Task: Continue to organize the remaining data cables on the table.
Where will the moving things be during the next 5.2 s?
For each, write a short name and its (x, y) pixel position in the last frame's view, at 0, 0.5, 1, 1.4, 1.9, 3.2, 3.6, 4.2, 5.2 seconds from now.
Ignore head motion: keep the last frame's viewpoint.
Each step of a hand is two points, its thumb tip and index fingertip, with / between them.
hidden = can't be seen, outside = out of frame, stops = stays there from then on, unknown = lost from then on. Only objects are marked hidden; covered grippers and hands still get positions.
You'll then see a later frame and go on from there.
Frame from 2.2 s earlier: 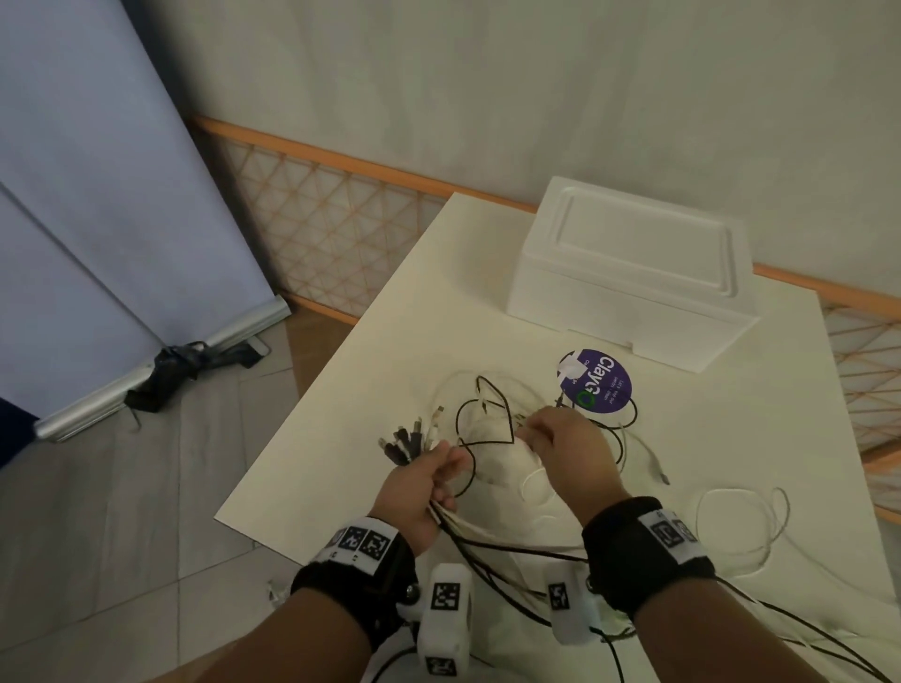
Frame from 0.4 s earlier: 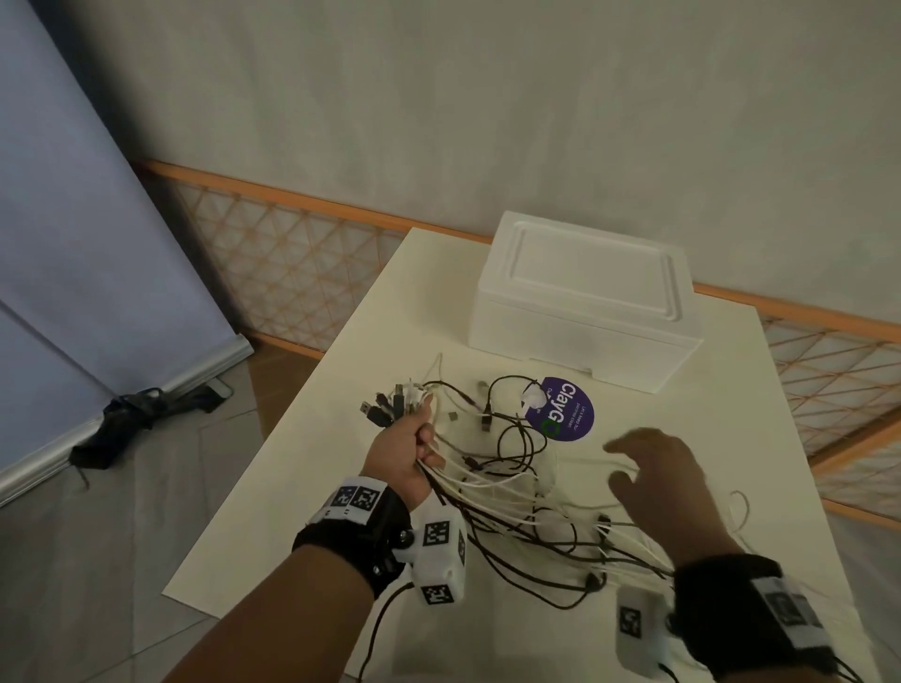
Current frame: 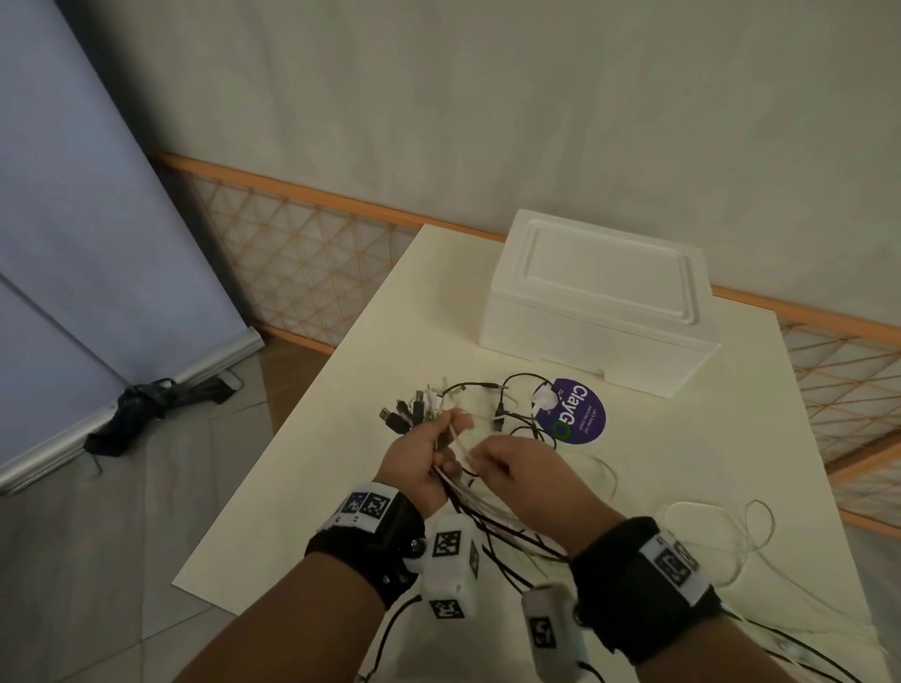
bundle of black and white cables: (465, 504) (476, 509) (481, 506) (477, 504) (482, 508) (473, 562) (422, 565) (473, 567) (483, 550)
long white cable: (462, 445) (525, 499) (480, 458) (525, 477) (548, 470) hidden (601, 420) (666, 468) hidden
left hand: (449, 414)/(460, 413) (445, 409)/(451, 411) (473, 420)/(483, 420) (453, 409)/(463, 411) (434, 399)/(457, 413) (504, 461)/(508, 476) (344, 440)/(355, 453) (477, 436)/(473, 437) (452, 437)/(445, 444)
right hand: (473, 460)/(466, 462) (588, 558)/(609, 552) (493, 449)/(482, 448) (561, 499)/(559, 502) (583, 484)/(569, 491) (507, 471)/(503, 476) (647, 415)/(642, 419) (580, 409)/(568, 405) (790, 540)/(777, 504)

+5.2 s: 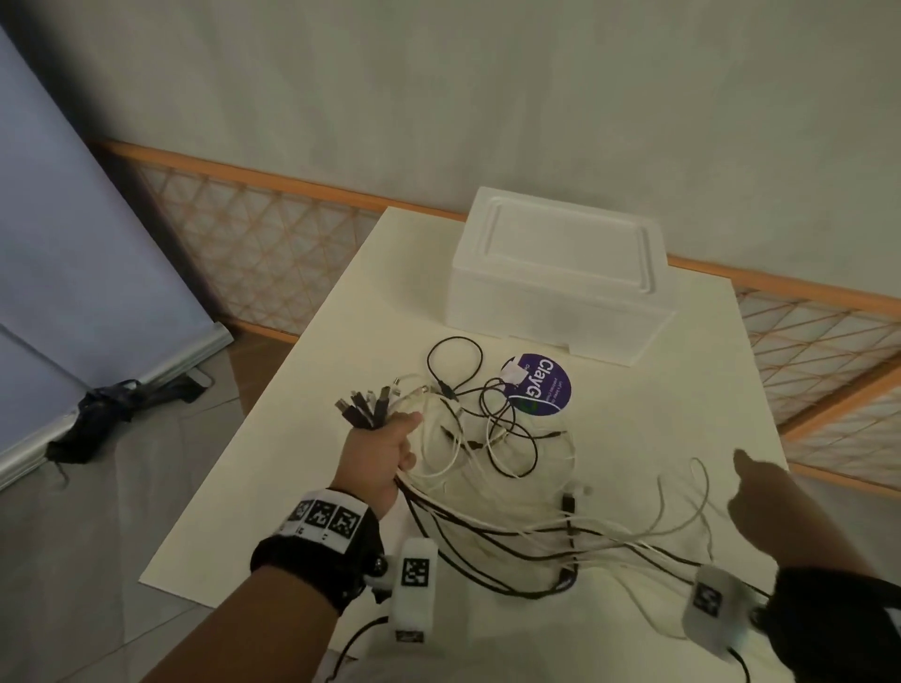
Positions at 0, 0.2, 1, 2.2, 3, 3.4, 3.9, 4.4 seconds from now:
bundle of black and white cables: (450, 521) (460, 533) (451, 526) (427, 566) (404, 539) (396, 514) (392, 512) (389, 535)
thin white cable: hidden hidden hidden (620, 464) (543, 361) (474, 401) (488, 428) (598, 459)
left hand: (416, 415)/(409, 422) (417, 408)/(415, 428) (364, 398)/(375, 448) (342, 453)/(345, 490) (383, 425)/(379, 457) (388, 421)/(406, 423) (344, 416)/(355, 427) (326, 440)/(309, 458)
right hand: (738, 489)/(727, 458) (572, 444)/(567, 418) (591, 456)/(608, 445) (549, 513)/(564, 505) (544, 363)/(538, 363) (441, 405)/(466, 399) (528, 383)/(522, 386) (676, 380)/(665, 378)

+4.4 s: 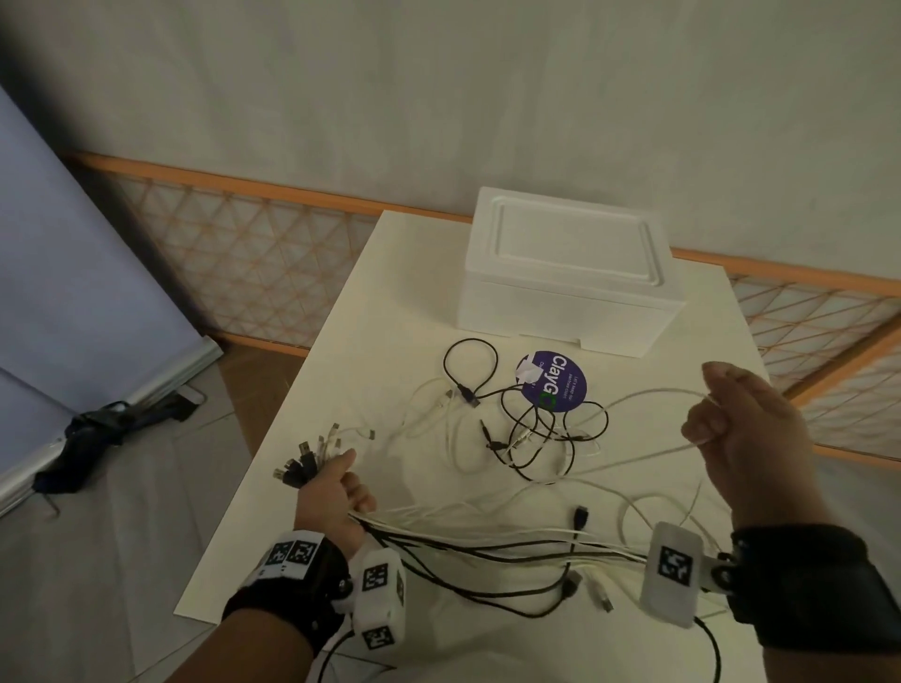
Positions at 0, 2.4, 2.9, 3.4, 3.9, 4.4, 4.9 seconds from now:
bundle of black and white cables: (429, 544) hidden (449, 526) (455, 549) (436, 546) (450, 537) (467, 513)
thin black cable: (538, 444) (538, 444) (538, 444) (538, 444) (538, 444) (531, 448) (484, 467)

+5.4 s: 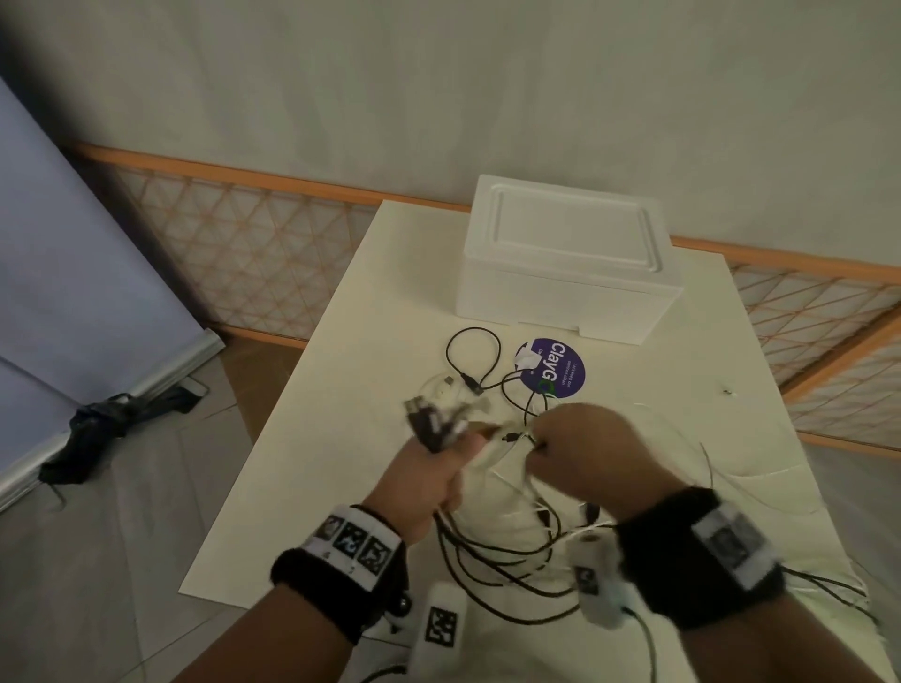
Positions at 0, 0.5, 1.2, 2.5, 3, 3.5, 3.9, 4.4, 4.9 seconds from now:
bundle of black and white cables: (458, 542) (458, 571) (464, 574) (465, 550) (446, 501) (441, 518) (435, 475) (443, 502) (447, 505)
thin black cable: (532, 472) (565, 493) (484, 510) (509, 498) hidden hidden hidden hidden hidden
flat white USB cable: (465, 421) (465, 421) (465, 421) (465, 421) (465, 421) (465, 421) (455, 390) (465, 392) (499, 396)
left hand: (480, 438)/(485, 440) (449, 452)/(460, 450) (407, 449)/(411, 472) (429, 463)/(419, 450) (379, 424)/(385, 411) (399, 425)/(406, 434) (396, 394)/(417, 401) (444, 415)/(463, 424) (459, 428)/(473, 452)
right hand: (534, 444)/(544, 444) (577, 415)/(564, 397) (601, 382)/(609, 393) (570, 440)/(579, 400) (555, 533)/(552, 518) (462, 394)/(477, 370) (476, 377)/(454, 375) (466, 471)/(438, 451) (508, 381)/(504, 375)

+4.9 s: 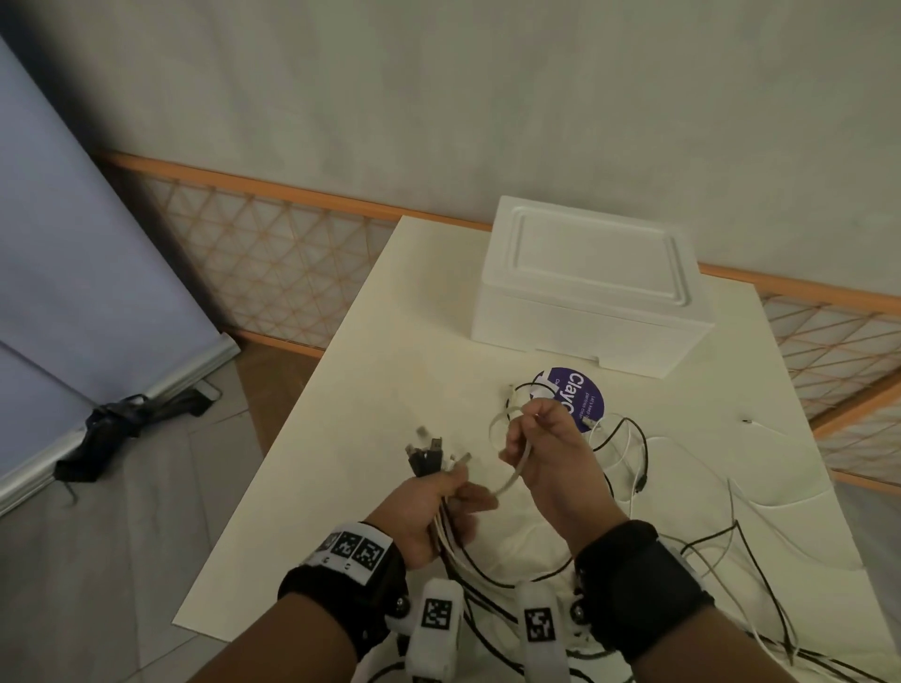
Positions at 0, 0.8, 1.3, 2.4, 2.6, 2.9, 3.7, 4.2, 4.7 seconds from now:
bundle of black and white cables: (453, 552) (464, 510) (459, 525) (471, 531) (477, 503) (480, 513) (474, 535) (464, 503) (473, 516)
black USB cable: (612, 434) (612, 434) (612, 434) (612, 434) (612, 434) (612, 434) (593, 445) (532, 412) (535, 495)
flat white USB cable: (514, 451) (499, 490) (508, 503) hidden hidden hidden hidden hidden hidden
left hand: (469, 467)/(483, 496) (423, 428)/(432, 436) (397, 431)/(416, 435) (406, 427)/(405, 444) (458, 413)/(469, 450) (389, 407)/(388, 439) (418, 413)/(408, 447) (448, 409)/(467, 406) (412, 412)/(420, 413)
right hand: (523, 422)/(520, 416) (513, 503)/(546, 508) (577, 523)/(592, 526) (606, 550)/(629, 441) (470, 546)/(481, 445) (573, 539)/(564, 526) (578, 458)/(575, 438) (498, 500)/(484, 490) (646, 533)/(694, 584)

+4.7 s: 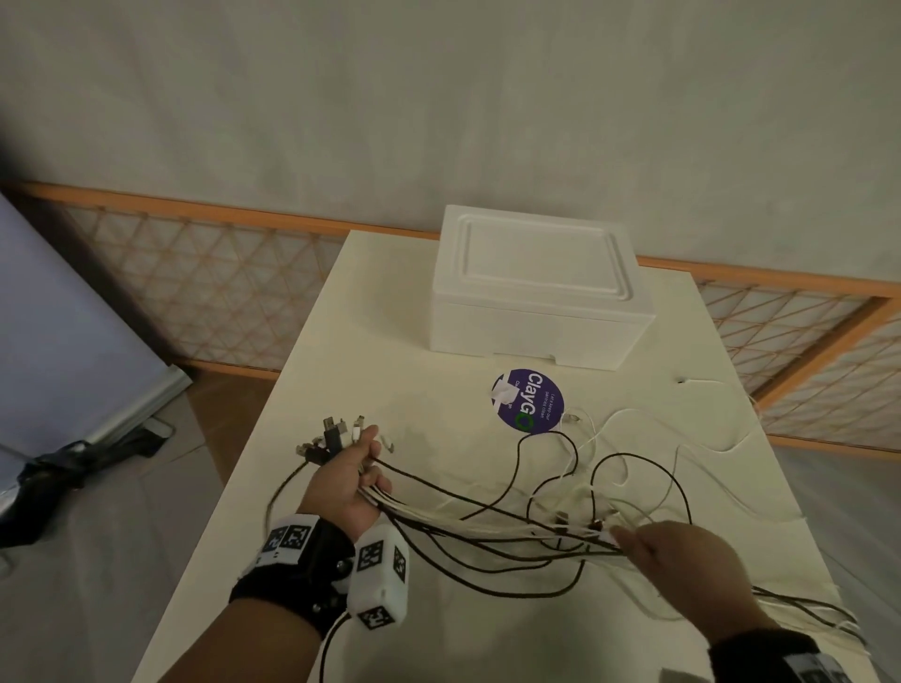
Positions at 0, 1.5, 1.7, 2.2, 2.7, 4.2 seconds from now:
bundle of black and white cables: (443, 530) (450, 535) (448, 532) (450, 545) (436, 548) (415, 483)
black USB cable: (493, 507) (483, 491) hidden hidden hidden hidden
white cable: (588, 437) (588, 437) (587, 427) (456, 472) (467, 509) (418, 420)
left hand: (373, 431)/(381, 431) (367, 422)/(364, 457) (376, 427)/(371, 460) (427, 441)/(443, 449) (387, 446)/(398, 451) (247, 375)/(240, 410)
right hand: (611, 524)/(658, 567) (528, 471)/(554, 445) (560, 456)/(565, 446) (459, 496)/(455, 493) (536, 524)/(537, 527) (602, 446)/(623, 466)

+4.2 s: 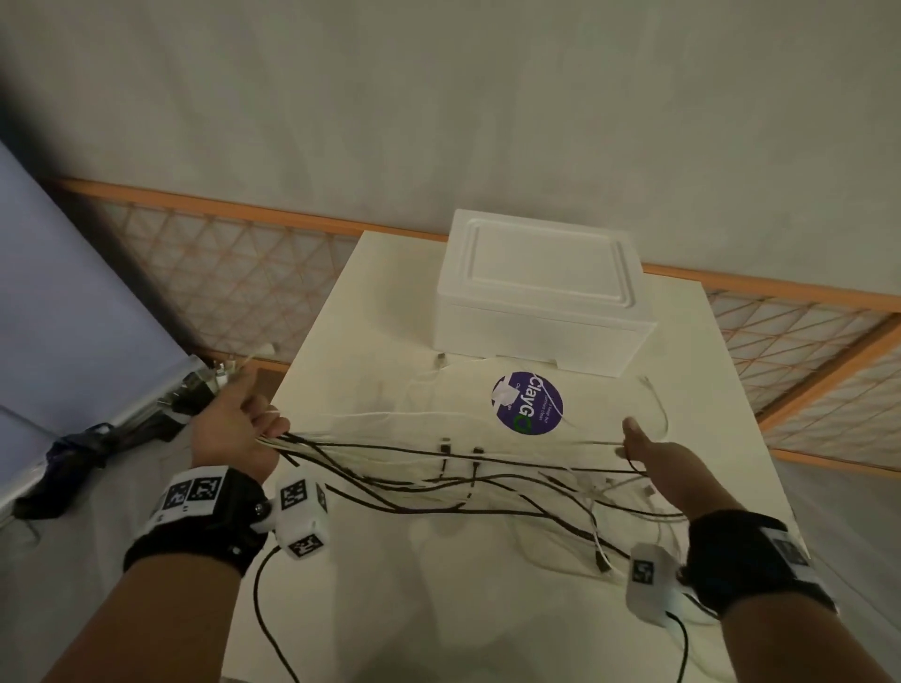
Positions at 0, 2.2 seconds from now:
bundle of black and white cables: (408, 476) (361, 463)
left hand: (255, 366)/(246, 398) (172, 316)/(169, 361)
right hand: (592, 449)/(615, 471) (558, 560)/(568, 509)

